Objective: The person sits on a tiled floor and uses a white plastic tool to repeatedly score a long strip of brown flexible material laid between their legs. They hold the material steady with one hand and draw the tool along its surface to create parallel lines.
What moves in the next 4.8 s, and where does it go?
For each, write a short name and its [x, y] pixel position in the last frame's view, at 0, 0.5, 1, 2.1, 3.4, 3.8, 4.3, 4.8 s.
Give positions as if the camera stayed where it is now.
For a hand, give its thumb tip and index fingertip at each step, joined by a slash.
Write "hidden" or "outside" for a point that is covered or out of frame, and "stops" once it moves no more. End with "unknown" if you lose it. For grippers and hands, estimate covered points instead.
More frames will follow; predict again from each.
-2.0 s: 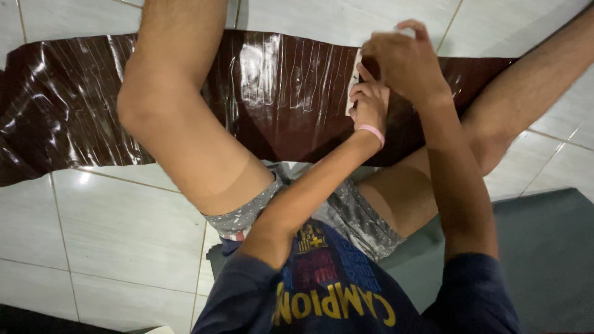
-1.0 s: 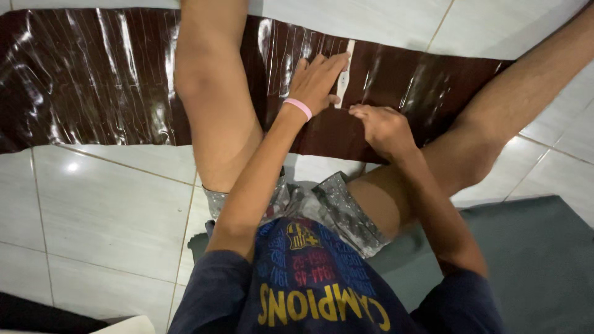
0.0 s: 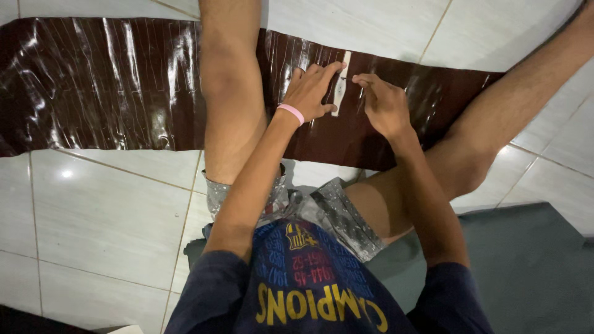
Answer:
thin metal scribing tool: [350, 79] [372, 86] [367, 97] hidden [340, 113] [349, 87] [348, 78] [347, 75]
left hand: [334, 111]/[341, 64] [335, 111]/[340, 66] [333, 110]/[341, 63] [346, 110]/[361, 86] [337, 104]/[346, 59] stops
right hand: [365, 83]/[360, 77] [388, 91]/[384, 85] [385, 98]/[380, 94] [342, 104]/[334, 104] [357, 122]/[349, 120] [368, 97]/[359, 93] [367, 87]/[358, 80] [367, 85]/[358, 78]

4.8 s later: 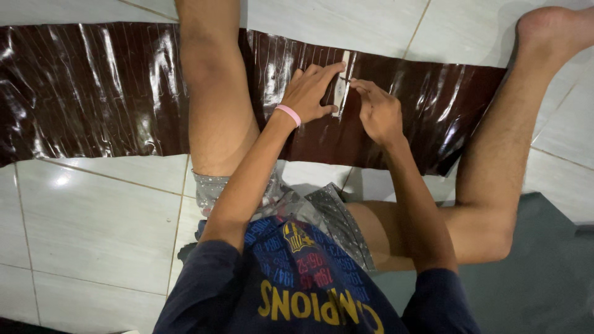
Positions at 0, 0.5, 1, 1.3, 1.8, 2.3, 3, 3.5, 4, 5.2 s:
white plastic template: [341, 84] [340, 83] [345, 85] [352, 84] [353, 84] [353, 83] [352, 78] [353, 81] [362, 67] [358, 84]
thin metal scribing tool: [347, 80] [346, 79] [374, 74] [378, 79] [382, 80] [385, 80] hidden hidden [372, 55] [364, 94]
left hand: [335, 112]/[342, 65] [335, 111]/[342, 64] [341, 113]/[349, 66] [347, 115]/[355, 67] [348, 113]/[357, 65] [349, 112]/[356, 63] [365, 95]/[372, 72] [346, 106]/[368, 75] [356, 95]/[361, 77] [351, 112]/[360, 64]
right hand: [366, 89]/[357, 83] [363, 89]/[356, 82] [388, 87]/[382, 80] [395, 90]/[389, 83] [399, 89]/[395, 82] [401, 88]/[396, 82] [372, 86]/[362, 84] [361, 89]/[354, 88] [389, 67]/[380, 61] [380, 100]/[373, 94]

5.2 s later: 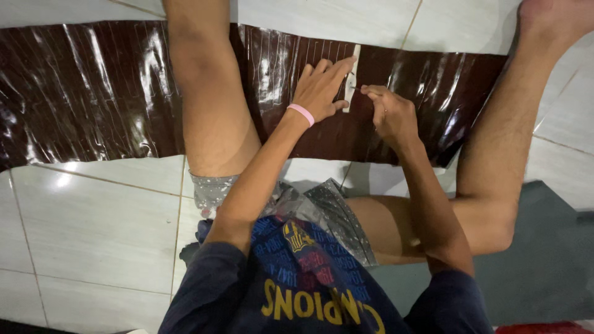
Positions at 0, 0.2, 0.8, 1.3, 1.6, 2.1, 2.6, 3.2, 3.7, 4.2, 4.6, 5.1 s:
white plastic template: [352, 79] [351, 78] [350, 79] [361, 80] [360, 79] [360, 79] [359, 78] [363, 75] [362, 74] [368, 70] [360, 83] [361, 79]
thin metal scribing tool: [358, 88] [358, 83] [358, 74] [381, 78] [385, 78] [386, 78] hidden hidden hidden [376, 49] [372, 76] [367, 108]
left hand: [345, 107]/[353, 57] [344, 107]/[353, 59] [345, 108]/[353, 57] [356, 110]/[363, 58] [356, 109]/[362, 56] [358, 110]/[363, 55] [370, 98]/[373, 73] [360, 104]/[375, 73] [377, 109]/[382, 86] [375, 101]/[384, 75] [354, 106]/[361, 66] [355, 108]/[358, 71]
right hand: [374, 94]/[368, 88] [377, 92]/[368, 84] [379, 85]/[369, 76] [402, 86]/[396, 78] [404, 86]/[399, 80] [403, 84]/[397, 78] [385, 84]/[378, 77] [371, 106]/[365, 105] [365, 111]/[359, 105] [395, 49]/[384, 49] [378, 114]/[369, 107] [383, 111]/[376, 110]

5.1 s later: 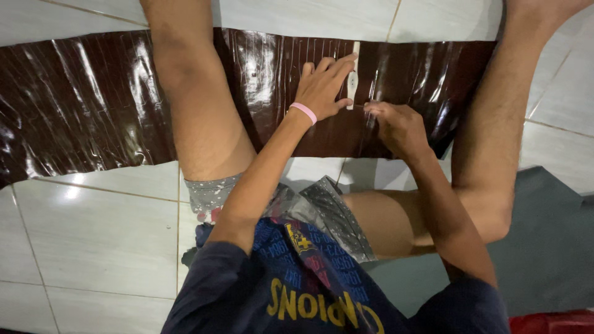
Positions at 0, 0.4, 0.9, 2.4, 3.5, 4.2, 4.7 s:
white plastic template: [353, 77] [352, 77] [354, 78] [361, 77] [364, 68] [363, 78] [360, 75]
thin metal scribing tool: [360, 106] [360, 84] [364, 75] [392, 71] hidden hidden [364, 110]
left hand: [348, 105]/[350, 68] [348, 106]/[352, 61] [351, 109]/[354, 56] [358, 110]/[362, 54] [371, 106]/[377, 92] [355, 106]/[363, 62] [357, 106]/[362, 55]
right hand: [376, 108]/[369, 107] [377, 88]/[368, 85] [386, 86]/[374, 78] [412, 76]/[407, 71] [368, 105]/[363, 101] [390, 86]/[378, 81] [385, 118]/[372, 112]

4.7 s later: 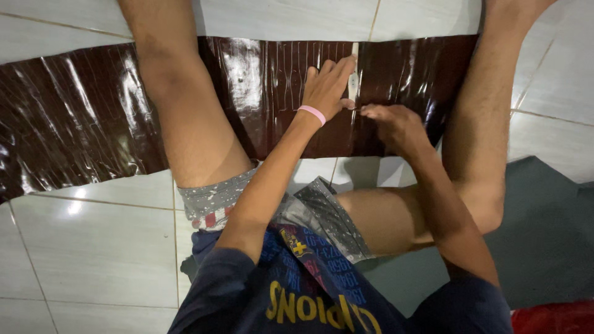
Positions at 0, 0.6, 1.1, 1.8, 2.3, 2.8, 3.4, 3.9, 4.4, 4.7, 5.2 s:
white plastic template: [354, 77] [354, 78] [358, 82] [369, 79] [368, 79] [365, 61] [361, 78] [372, 83] stops
thin metal scribing tool: [358, 110] [361, 81] [379, 79] [396, 72] [395, 72] [386, 62] [385, 58] [384, 54] [373, 115] [383, 106] [380, 85]
left hand: [352, 107]/[355, 57] [353, 111]/[355, 58] [357, 116]/[358, 60] [365, 112]/[366, 58] [365, 111]/[366, 57] [372, 97]/[378, 76] [366, 110]/[372, 95] [365, 108]/[367, 80] [367, 111]/[371, 69] stops
right hand: [380, 118]/[367, 112] [384, 89]/[372, 84] [398, 84]/[389, 77] [415, 77]/[410, 71] [414, 76]/[408, 71] [407, 69]/[393, 67] [372, 97]/[367, 92] [407, 69]/[394, 66] [389, 125]/[381, 119] [399, 111]/[390, 105] [399, 94]/[389, 85]

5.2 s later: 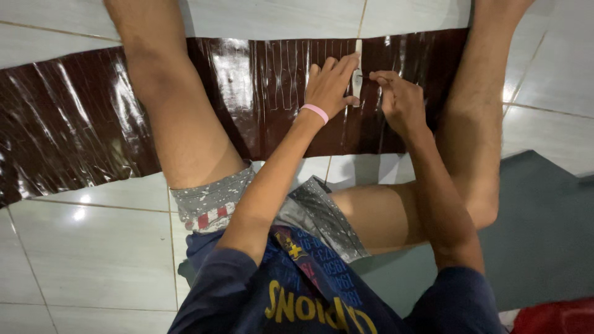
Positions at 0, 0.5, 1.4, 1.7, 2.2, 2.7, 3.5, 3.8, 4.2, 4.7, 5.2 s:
white plastic template: [357, 74] [356, 75] [378, 87] [378, 87] [378, 87] [344, 43] [348, 50] [349, 61] [340, 58] [337, 58] [335, 58]
long glossy brown strip: [225, 100] [225, 100] [225, 100] [225, 100] [212, 115] [205, 83] stops
thin metal scribing tool: [366, 75] [365, 70] [450, 95] [450, 95] [435, 79] [423, 65] [431, 68] [421, 47] [406, 39] [399, 41] [396, 44]
left hand: [355, 105]/[356, 57] [355, 106]/[355, 57] [337, 96]/[333, 72] [297, 101]/[285, 84] [291, 104]/[277, 93] [363, 88]/[361, 56] [361, 79]/[366, 54] [341, 73]/[343, 46] [335, 100]/[338, 51] stops
right hand: [387, 84]/[376, 74] [380, 73]/[374, 69] [424, 157]/[426, 152] [420, 154]/[425, 150] [428, 117]/[441, 113] [420, 80]/[431, 80] [419, 83]/[432, 87] [372, 92]/[381, 70] [339, 92]/[346, 54] [334, 92]/[342, 54] [334, 92]/[340, 54]

